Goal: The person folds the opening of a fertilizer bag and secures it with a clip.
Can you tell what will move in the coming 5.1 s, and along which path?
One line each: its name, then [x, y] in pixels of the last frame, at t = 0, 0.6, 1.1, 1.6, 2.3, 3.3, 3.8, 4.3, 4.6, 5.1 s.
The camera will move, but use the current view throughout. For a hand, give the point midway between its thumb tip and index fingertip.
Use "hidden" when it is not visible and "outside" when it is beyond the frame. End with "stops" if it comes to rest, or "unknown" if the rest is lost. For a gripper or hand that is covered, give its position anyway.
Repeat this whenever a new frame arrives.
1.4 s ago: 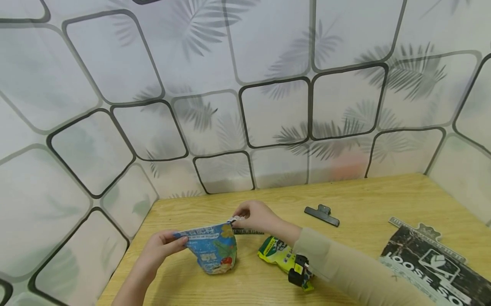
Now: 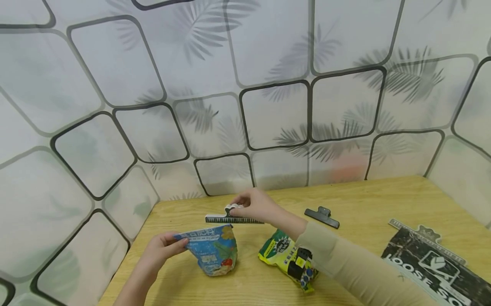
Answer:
piano-key clip with crown handle: [233, 218] [229, 218] [224, 219] [219, 219] [210, 222] [206, 224] [205, 227] [205, 228] [203, 231] [202, 231]
right hand: [230, 210] [226, 209] [223, 211] [219, 211] [210, 215] [205, 224] [206, 225] [205, 225] [203, 227] [201, 229]

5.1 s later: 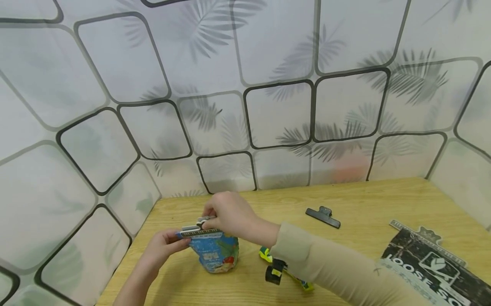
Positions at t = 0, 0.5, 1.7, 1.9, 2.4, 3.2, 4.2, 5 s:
right hand: [203, 225] [200, 225] [201, 226] [200, 226] [200, 225] [208, 229] [220, 235] [227, 239]

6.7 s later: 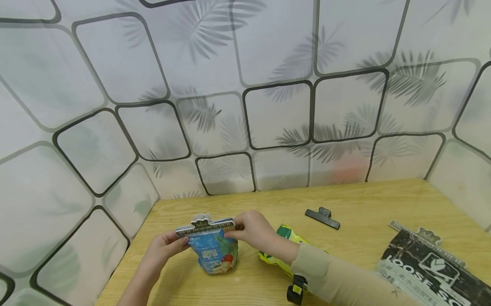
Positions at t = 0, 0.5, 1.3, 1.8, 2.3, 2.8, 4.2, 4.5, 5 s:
piano-key clip with crown handle: [204, 226] [206, 224] [207, 219] [208, 217] [209, 218] [212, 216] [217, 218] stops
left hand: [191, 238] [192, 235] [192, 230] [193, 229] [192, 229] [194, 226] [198, 229] stops

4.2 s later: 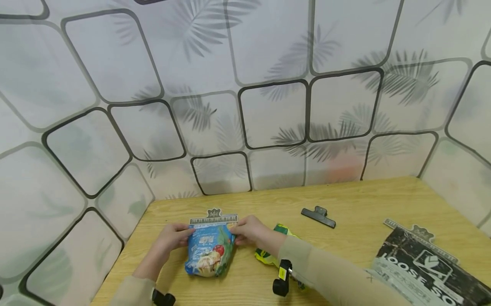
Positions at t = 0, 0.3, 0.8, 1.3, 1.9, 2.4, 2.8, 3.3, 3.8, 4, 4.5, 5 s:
right hand: [229, 233] [229, 234] [229, 235] [229, 235] [230, 237] [232, 239] [231, 239] [231, 239] [234, 238] [235, 237] [236, 237] [239, 237]

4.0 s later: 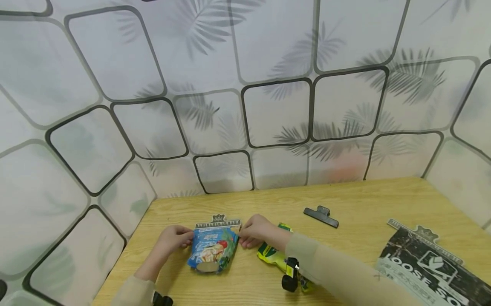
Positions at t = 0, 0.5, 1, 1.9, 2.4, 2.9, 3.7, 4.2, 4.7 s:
left hand: [194, 233] [194, 229] [199, 228] [214, 227] [223, 230] [232, 231] [243, 234] [250, 241] [258, 248]
right hand: [237, 236] [239, 236] [241, 236] [248, 237] [252, 237] [256, 237] [267, 233] [273, 226] [284, 225]

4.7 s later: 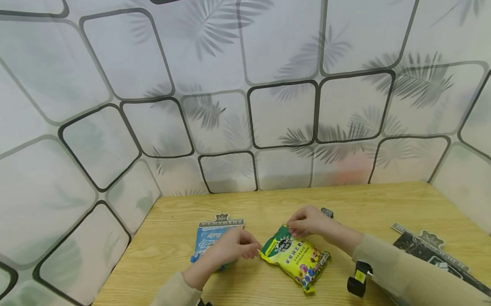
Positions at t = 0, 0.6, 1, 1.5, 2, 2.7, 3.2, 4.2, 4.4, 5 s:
left hand: [261, 248] [266, 259] [267, 262] [267, 265] [267, 265] [268, 262] [268, 262] [267, 259] [267, 259] [271, 258]
right hand: [287, 226] [296, 227] [299, 228] [301, 231] [300, 234] [298, 234] [297, 236] [294, 239] stops

